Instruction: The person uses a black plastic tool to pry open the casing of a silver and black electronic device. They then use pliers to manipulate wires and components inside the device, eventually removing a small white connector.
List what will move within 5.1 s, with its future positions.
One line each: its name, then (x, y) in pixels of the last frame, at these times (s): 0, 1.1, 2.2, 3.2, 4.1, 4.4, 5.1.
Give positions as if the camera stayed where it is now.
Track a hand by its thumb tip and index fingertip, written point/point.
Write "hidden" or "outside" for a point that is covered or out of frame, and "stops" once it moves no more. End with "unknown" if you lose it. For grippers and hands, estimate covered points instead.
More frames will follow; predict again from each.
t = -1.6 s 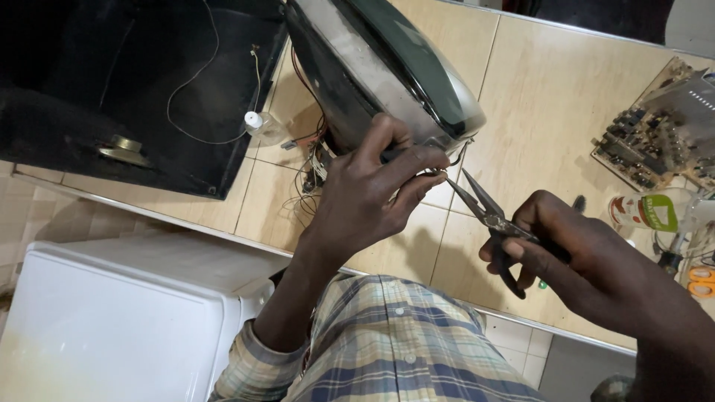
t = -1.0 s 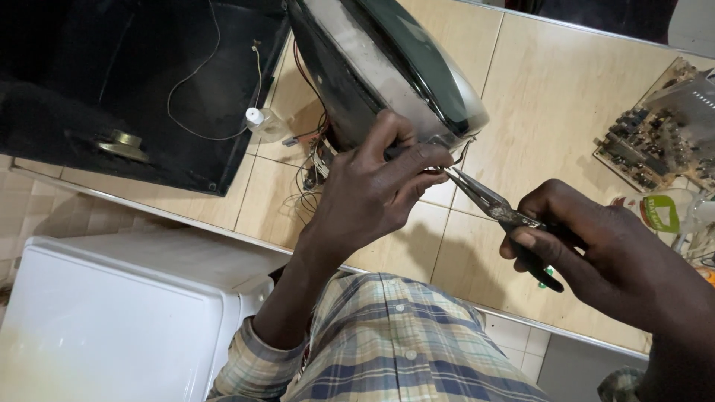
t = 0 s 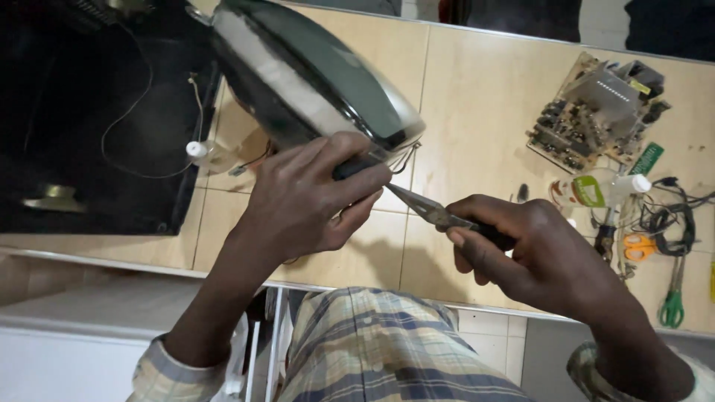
needle-nose pliers: (441, 217) (436, 231) (458, 259) (390, 224) (395, 217) (395, 219) (389, 222)
small black cloth: (353, 166) (324, 164) (303, 161) (298, 148) (303, 152) (303, 149) (298, 148)
left hand: (374, 181)/(383, 179) (366, 193)/(371, 169) (336, 165)/(348, 171) (330, 166)/(346, 169) (351, 178)/(355, 166) (351, 173)/(350, 167) (344, 168)/(346, 166)
right hand: (451, 239)/(441, 237) (447, 254)/(437, 266) (466, 278)/(470, 284) (399, 248)/(379, 242) (401, 241)/(377, 227) (402, 240)/(376, 225) (400, 242)/(375, 232)

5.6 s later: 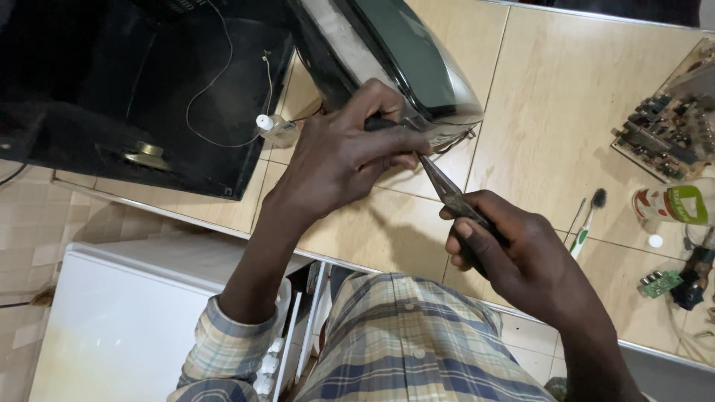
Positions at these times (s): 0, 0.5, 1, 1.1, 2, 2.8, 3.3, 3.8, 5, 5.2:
CRT picture tube: (380, 56) (382, 56) (379, 61) (380, 63) (376, 57) (376, 86) (368, 58) (377, 73) (394, 93) (398, 89)
needle-nose pliers: (457, 203) (464, 209) (453, 203) (451, 201) (452, 229) (453, 251) (421, 227) (463, 168) (387, 159) (414, 163)
small black cloth: (379, 123) (385, 126) (372, 124) (382, 135) (366, 127) (403, 234) (390, 237) stops
left hand: (421, 158)/(426, 149) (419, 152)/(422, 142) (418, 162)/(422, 133) (421, 154)/(429, 139) (405, 156)/(412, 125) (393, 224)/(396, 205) (381, 136)/(408, 124) (251, 44)/(268, 32) (283, 63)/(269, 35) (287, 69)/(250, 29)
right hand: (462, 224)/(440, 215) (471, 235)/(451, 247) (466, 235)/(451, 239) (467, 236)/(451, 237) (473, 256)/(450, 257) (481, 252)/(464, 253) (460, 226)/(448, 228) (473, 190)/(499, 206) (448, 167)/(423, 186) (464, 174)/(440, 187)

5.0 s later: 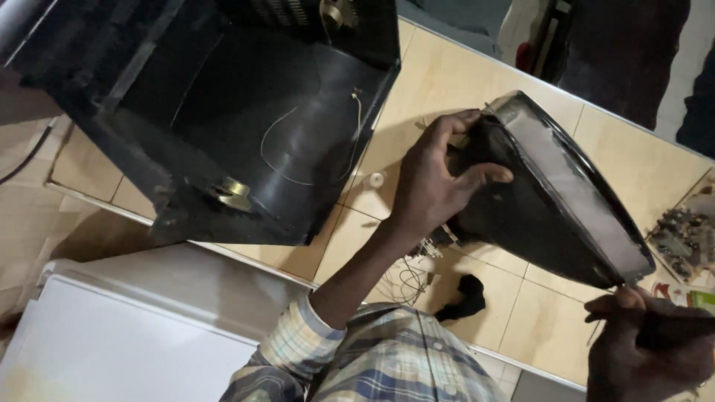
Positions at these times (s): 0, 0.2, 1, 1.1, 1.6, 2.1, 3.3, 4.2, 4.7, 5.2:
CRT picture tube: (547, 195) (550, 191) (555, 216) (555, 223) (513, 210) (486, 198) (480, 225) (547, 231) (543, 218) (537, 216)
needle-nose pliers: (670, 327) (673, 323) (669, 362) (668, 369) outside (608, 313) (593, 322) stops
left hand: (507, 175)/(471, 129) (505, 178)/(464, 124) (540, 206)/(497, 133) (531, 211)/(496, 143) (532, 275)/(484, 202) (510, 283)/(486, 242) (491, 286)/(462, 258) (528, 308)/(517, 248) (497, 283)/(479, 223) (493, 276)/(478, 232)
right hand: (636, 299)/(597, 305) (631, 299)/(606, 305) (617, 311)/(622, 329) (612, 317)/(617, 334) (675, 346)/(658, 355) (580, 310)/(585, 328) (567, 259)/(575, 246) (638, 329)/(648, 311) (678, 317)/(681, 287) (691, 304)/(698, 274)

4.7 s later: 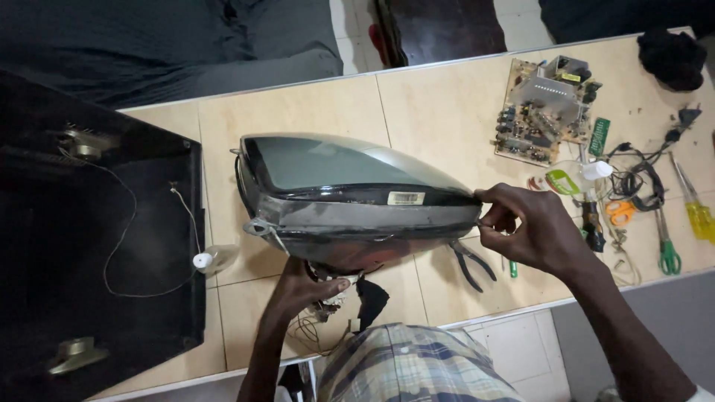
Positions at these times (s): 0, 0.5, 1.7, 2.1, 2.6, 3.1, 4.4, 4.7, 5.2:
CRT picture tube: (355, 204) (343, 208) (326, 202) stops
left hand: (348, 283)/(319, 237) (344, 279)/(328, 242) (328, 271)/(322, 236) (328, 270)/(320, 237) (328, 260)/(329, 244) (331, 270)/(327, 236) (294, 266)/(292, 259) (349, 271)/(345, 262) (421, 242)/(423, 229)
right hand: (487, 228)/(473, 202) (475, 216)/(460, 190) (441, 189)/(421, 157) (439, 188)/(421, 156) (428, 181)/(422, 159) (432, 199)/(426, 175) (477, 270)/(473, 249) (480, 272)/(473, 252) (488, 269)/(464, 248)

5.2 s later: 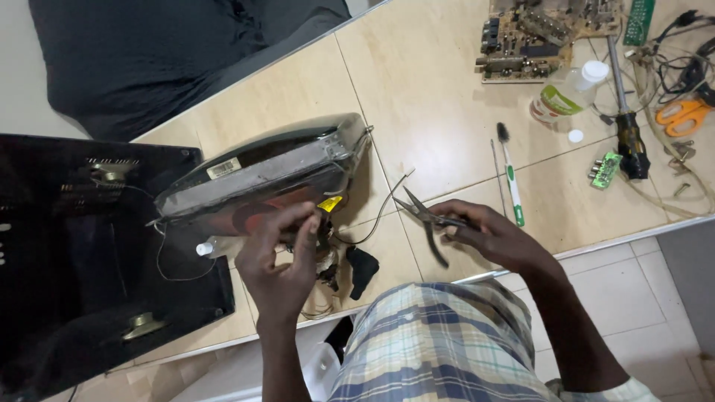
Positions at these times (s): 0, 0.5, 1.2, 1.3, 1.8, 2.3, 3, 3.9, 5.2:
needle-nose pliers: (427, 219) (435, 218) (443, 224) (442, 225) (441, 216) stops
small black cloth: (361, 269) (361, 269) (362, 262) (362, 266) (324, 290) (261, 306) (335, 261) (340, 239) (336, 239)
left hand: (316, 219)/(311, 206) (350, 224)/(341, 208) (365, 281)/(354, 274) (368, 285)/(359, 282) (318, 289)/(319, 283) (244, 308)/(252, 297) (263, 319)/(272, 281) (278, 259)/(280, 247) (276, 259)/(277, 246)
right hand: (447, 228)/(422, 209) (451, 227)/(431, 217) (456, 237)/(441, 220) (455, 238)/(442, 220) (461, 231)/(454, 216) (457, 233)/(449, 217) (327, 274)/(333, 269) (321, 239)/(330, 235) (323, 239)/(321, 236)

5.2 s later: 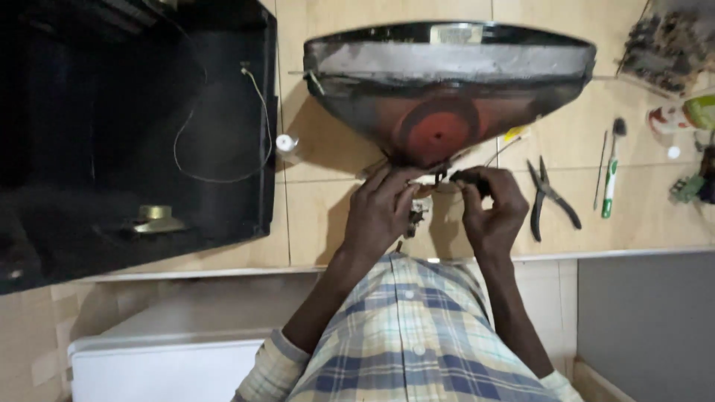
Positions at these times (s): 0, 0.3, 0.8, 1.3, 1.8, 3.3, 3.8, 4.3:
small black cloth: (471, 181) (439, 180) (477, 185) (453, 183) (474, 184) (419, 178) (409, 185) (489, 186)
left hand: (418, 182)/(425, 168) (417, 180)/(426, 167) (417, 178)/(423, 167) (424, 182)/(428, 168) (413, 187)/(400, 167) (404, 204)/(387, 166) (408, 207)/(394, 173) (410, 206)/(388, 175)
right hand: (462, 176)/(466, 172) (439, 181)/(436, 175) (480, 182)/(483, 176) (455, 172)/(448, 176) (464, 181)/(474, 175) (408, 176)/(411, 166) (404, 187)/(404, 176) (476, 184)/(487, 181)

